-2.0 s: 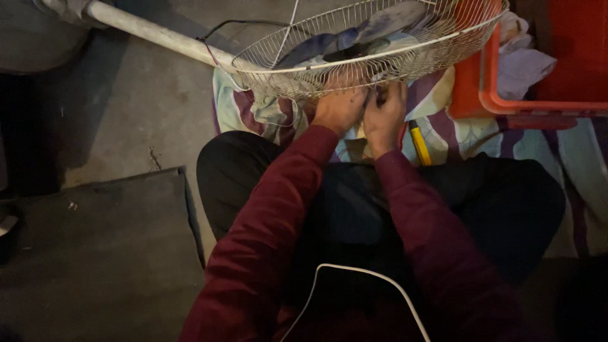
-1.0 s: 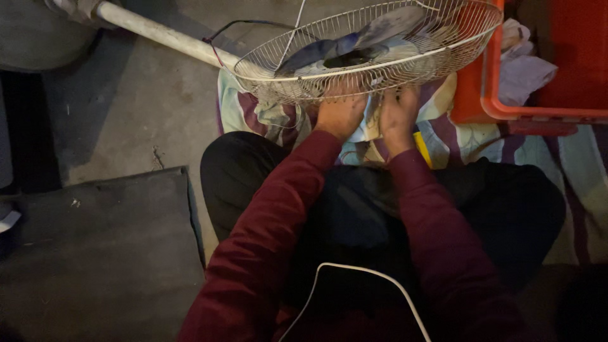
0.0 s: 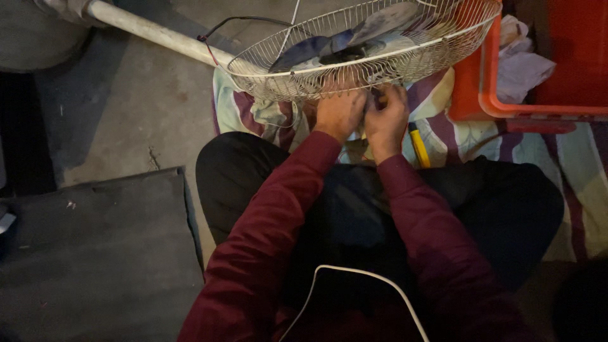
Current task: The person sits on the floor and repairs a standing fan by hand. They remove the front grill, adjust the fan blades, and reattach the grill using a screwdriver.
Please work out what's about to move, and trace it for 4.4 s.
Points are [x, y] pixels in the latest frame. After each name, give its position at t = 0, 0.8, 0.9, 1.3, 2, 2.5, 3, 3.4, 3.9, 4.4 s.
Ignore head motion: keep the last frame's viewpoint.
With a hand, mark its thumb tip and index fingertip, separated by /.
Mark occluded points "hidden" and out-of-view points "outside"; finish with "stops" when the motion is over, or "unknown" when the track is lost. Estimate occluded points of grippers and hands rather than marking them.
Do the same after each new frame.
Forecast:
right hand: [370, 93]/[379, 86] [372, 93]/[378, 92] [372, 90]/[379, 86] [373, 90]/[381, 75] [373, 91]/[380, 88] [369, 90]/[383, 75] [374, 96]/[384, 84] [380, 89]/[382, 78] [366, 97]/[377, 98] [368, 95]/[375, 91]

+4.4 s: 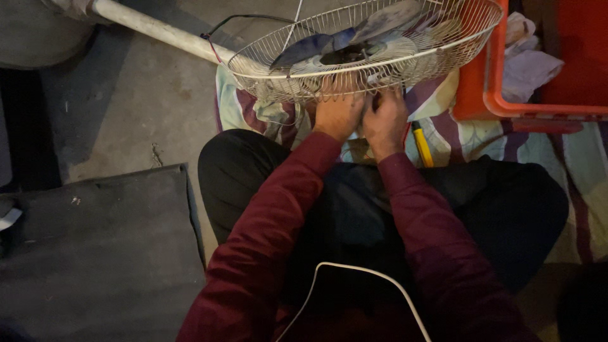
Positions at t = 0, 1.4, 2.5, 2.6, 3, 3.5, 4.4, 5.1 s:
fan head with white wire grill and blue blades: [346, 55] [336, 53] [347, 61] [347, 63] [355, 64] [339, 54] [335, 63] [347, 56]
left hand: [360, 105]/[360, 93] [369, 110]/[363, 88] [382, 133]/[378, 122] [385, 130]/[378, 112] [391, 120]/[388, 105] [346, 103]/[341, 71] [343, 113]/[331, 87] [315, 77]/[324, 78]
right hand: [369, 93]/[376, 88] [356, 73]/[341, 56] [361, 67]/[357, 66] [364, 66]/[358, 65] [380, 58]/[386, 65] [596, 59]/[600, 43] [395, 114]/[387, 108] [420, 78]/[415, 73]

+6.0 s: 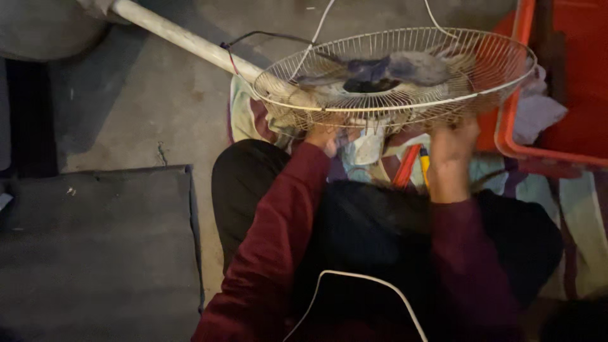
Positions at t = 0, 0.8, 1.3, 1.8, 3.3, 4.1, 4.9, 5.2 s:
fan head with white wire grill and blue blades: [371, 83] [360, 87] [366, 92] [367, 86] [365, 86] [362, 82] [369, 82] [369, 82]
left hand: [343, 118]/[347, 117] [353, 123]/[358, 124] [349, 124]/[352, 119] [346, 130]/[344, 126] [353, 119]/[345, 122] [360, 133]/[355, 109] [350, 133]/[354, 126] [356, 131]/[356, 118]
right hand: [429, 120]/[441, 101] [378, 116]/[388, 102] [391, 120]/[393, 117] [395, 121]/[395, 118] [411, 115]/[399, 112] [396, 124]/[393, 121] [391, 123]/[388, 116] [389, 125]/[389, 113]

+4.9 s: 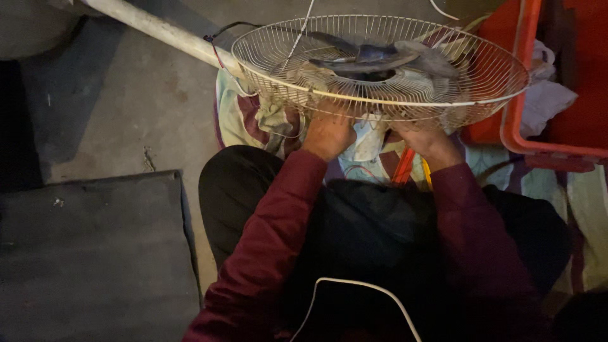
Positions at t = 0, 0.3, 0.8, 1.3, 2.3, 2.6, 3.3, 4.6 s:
left hand: [347, 128]/[351, 120] [353, 127]/[353, 112] [353, 121]/[353, 117] [355, 119]/[358, 111] [353, 128]/[353, 121] [351, 122]/[352, 113] [353, 132]/[356, 106] [346, 125]/[348, 97]
right hand: [390, 116]/[388, 108] [389, 120]/[389, 105] [384, 117]/[389, 105] [390, 112]/[394, 109] [402, 102]/[399, 96] [387, 105]/[396, 99] [386, 115]/[393, 114] [389, 110]/[387, 101]

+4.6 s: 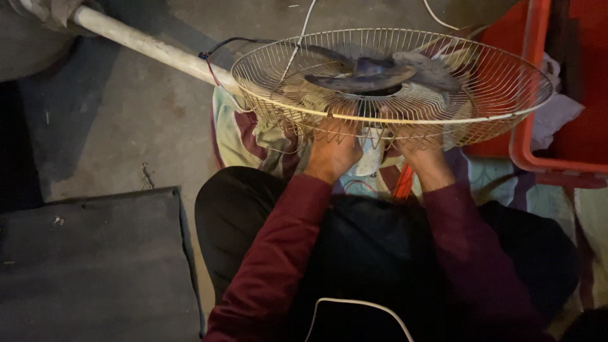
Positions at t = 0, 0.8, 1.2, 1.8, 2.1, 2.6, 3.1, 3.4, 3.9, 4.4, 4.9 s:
left hand: [351, 138]/[354, 110] [354, 139]/[358, 129] [355, 137]/[353, 133] [356, 137]/[356, 126] [353, 140]/[350, 135] [355, 138]/[360, 125] [354, 137]/[354, 126] [357, 139]/[356, 128] [353, 139]/[351, 122] [351, 138]/[346, 141] [344, 128]/[345, 128]
right hand: [394, 122]/[392, 113] [395, 116]/[397, 110] [400, 117]/[402, 111] [393, 116]/[401, 110] [390, 119]/[399, 110] [431, 108]/[415, 106] [423, 111]/[410, 108] [422, 108]/[410, 104] [413, 113]/[406, 108] [399, 105]/[396, 98] [382, 112]/[386, 108]

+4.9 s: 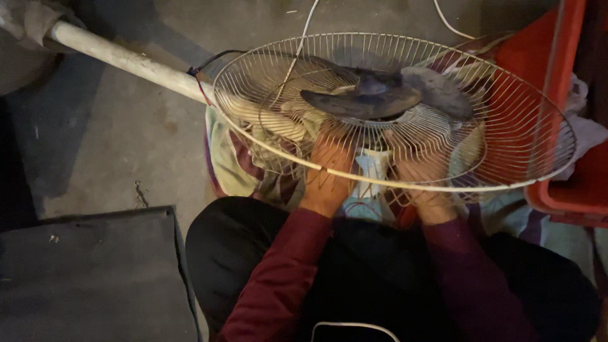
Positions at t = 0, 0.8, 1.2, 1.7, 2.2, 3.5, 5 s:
fan head with white wire grill and blue blades: [373, 108] [374, 106] [374, 102] [376, 105] [381, 103] [377, 111] [379, 83]
left hand: [351, 158]/[352, 158] [349, 159]/[348, 150] [352, 156]/[351, 143] [377, 156]/[369, 133] [369, 147]/[367, 144] [378, 154]/[375, 146] [368, 133]/[373, 113]
right hand: [391, 140]/[396, 135] [413, 178]/[411, 164] [392, 161]/[397, 149] [397, 153]/[404, 143] [405, 157]/[411, 146] [347, 218]/[355, 211] [340, 190]/[339, 177]

